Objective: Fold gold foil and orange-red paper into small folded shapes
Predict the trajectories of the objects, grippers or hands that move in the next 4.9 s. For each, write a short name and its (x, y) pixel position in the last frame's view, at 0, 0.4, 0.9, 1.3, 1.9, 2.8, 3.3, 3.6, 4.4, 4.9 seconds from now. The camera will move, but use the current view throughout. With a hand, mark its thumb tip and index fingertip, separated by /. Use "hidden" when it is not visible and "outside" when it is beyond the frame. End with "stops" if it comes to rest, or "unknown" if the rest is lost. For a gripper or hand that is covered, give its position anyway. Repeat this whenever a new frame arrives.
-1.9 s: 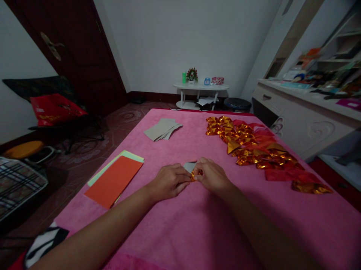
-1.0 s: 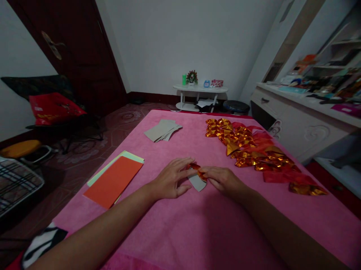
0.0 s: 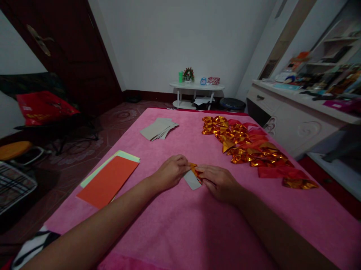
left hand: (189, 172)/(196, 171) (188, 178)/(201, 176) (192, 187)/(198, 181) (195, 186)/(198, 183) (195, 181)/(196, 181) (195, 183)/(198, 183) (196, 183)/(195, 182) (194, 180)/(195, 181) (195, 181)/(197, 180) (194, 175)/(198, 173)
right hand: (206, 180)/(195, 176) (203, 185)/(198, 189) (201, 187)/(198, 188) (199, 190)/(199, 189) (202, 187)/(200, 189) (203, 187)/(202, 189) (203, 187)/(200, 189) (203, 186)/(202, 190) (198, 189)/(199, 186) (206, 183)/(203, 186)

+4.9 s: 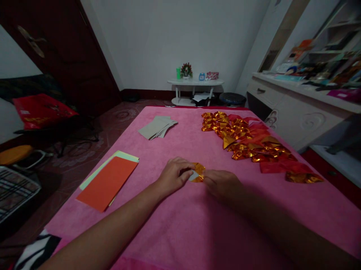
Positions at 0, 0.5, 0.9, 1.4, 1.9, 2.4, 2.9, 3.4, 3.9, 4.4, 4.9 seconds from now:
gold foil paper with grey backing: (197, 173) (202, 172) (202, 172) (206, 171) (206, 171) (204, 173) (205, 170) (204, 171) (206, 170) (204, 173) (202, 173)
left hand: (194, 173)/(198, 170) (197, 181)/(202, 178) (201, 184)/(201, 181) (207, 180)/(211, 179) (206, 181)/(212, 180) (206, 180)/(211, 178) (211, 182)/(214, 179) (209, 185)/(213, 182) (210, 183)/(213, 182) (201, 176)/(211, 176) (190, 175)/(196, 173)
right hand: (207, 181)/(204, 184) (215, 179)/(206, 177) (216, 179)/(208, 180) (219, 177)/(210, 175) (217, 175)/(210, 173) (214, 172)/(209, 174) (212, 172)/(209, 174) (213, 172)/(209, 173) (217, 175)/(208, 172) (219, 175)/(209, 177) (217, 181)/(209, 178)

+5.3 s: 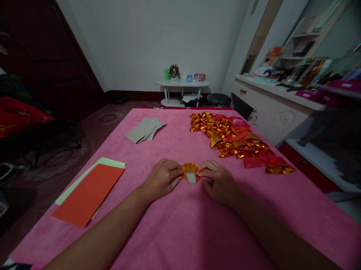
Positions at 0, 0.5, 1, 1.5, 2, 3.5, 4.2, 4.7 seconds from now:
gold foil paper with grey backing: (191, 173) (190, 168) (189, 167) (189, 167) (186, 159) (183, 159) (183, 166) (190, 154)
left hand: (182, 177)/(186, 173) (182, 170)/(183, 174) (181, 168)/(178, 171) (186, 169)/(180, 166) (181, 157)/(181, 156) (188, 162)/(183, 152) (183, 156)/(183, 164) (178, 152)/(178, 148)
right hand: (205, 180)/(197, 177) (200, 171)/(198, 176) (198, 167)/(200, 170) (194, 168)/(196, 167) (191, 157)/(191, 161) (190, 157)/(191, 151) (187, 166)/(187, 169) (199, 154)/(199, 160)

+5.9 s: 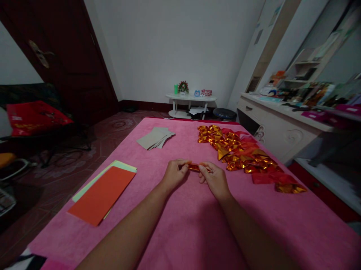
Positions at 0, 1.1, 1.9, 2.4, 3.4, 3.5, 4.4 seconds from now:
gold foil paper with grey backing: (194, 167) (195, 169) (196, 170) (196, 170) (200, 156) (200, 153) (202, 143)
left hand: (188, 166)/(193, 162) (191, 163)/(188, 172) (192, 164)/(189, 173) (190, 162)/(189, 173) (188, 160)/(190, 165) (188, 161)/(190, 168) (185, 163)/(188, 169)
right hand: (200, 165)/(199, 166) (200, 166)/(200, 172) (204, 165)/(202, 178) (203, 165)/(202, 180) (209, 156)/(208, 158) (210, 150)/(209, 152) (190, 169)/(186, 169)

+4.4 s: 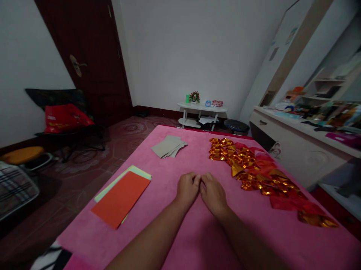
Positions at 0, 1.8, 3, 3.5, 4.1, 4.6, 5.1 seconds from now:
orange-red paper sheet: (122, 198) (118, 196) (121, 196) (126, 196) (204, 183) (197, 181) (197, 177)
left hand: (199, 177)/(202, 183) (118, 198)/(105, 210) (119, 205)/(116, 208) (127, 185)/(124, 190) (188, 173)/(185, 181) (186, 173)/(184, 179) (190, 183)/(192, 178)
right hand: (204, 183)/(200, 183) (201, 185)/(199, 184) (202, 185)/(199, 185) (202, 184)/(199, 183) (225, 173)/(218, 166) (209, 185)/(202, 173) (206, 185)/(201, 182)

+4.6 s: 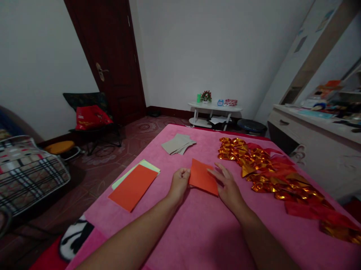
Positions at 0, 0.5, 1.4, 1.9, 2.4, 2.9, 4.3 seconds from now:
orange-red paper sheet: (204, 178) (203, 174) (211, 178) (209, 177) (209, 177) (210, 177) (212, 182)
left hand: (193, 168)/(191, 174) (197, 178)/(199, 175) (201, 178)/(201, 181) (197, 172)/(198, 180) (197, 174)/(197, 174) (197, 174)/(197, 178) (198, 176)/(198, 177)
right hand: (216, 182)/(209, 170) (212, 182)/(207, 179) (218, 176)/(217, 177) (220, 175)/(220, 181) (223, 173)/(221, 174) (224, 174)/(222, 172) (223, 174)/(228, 171)

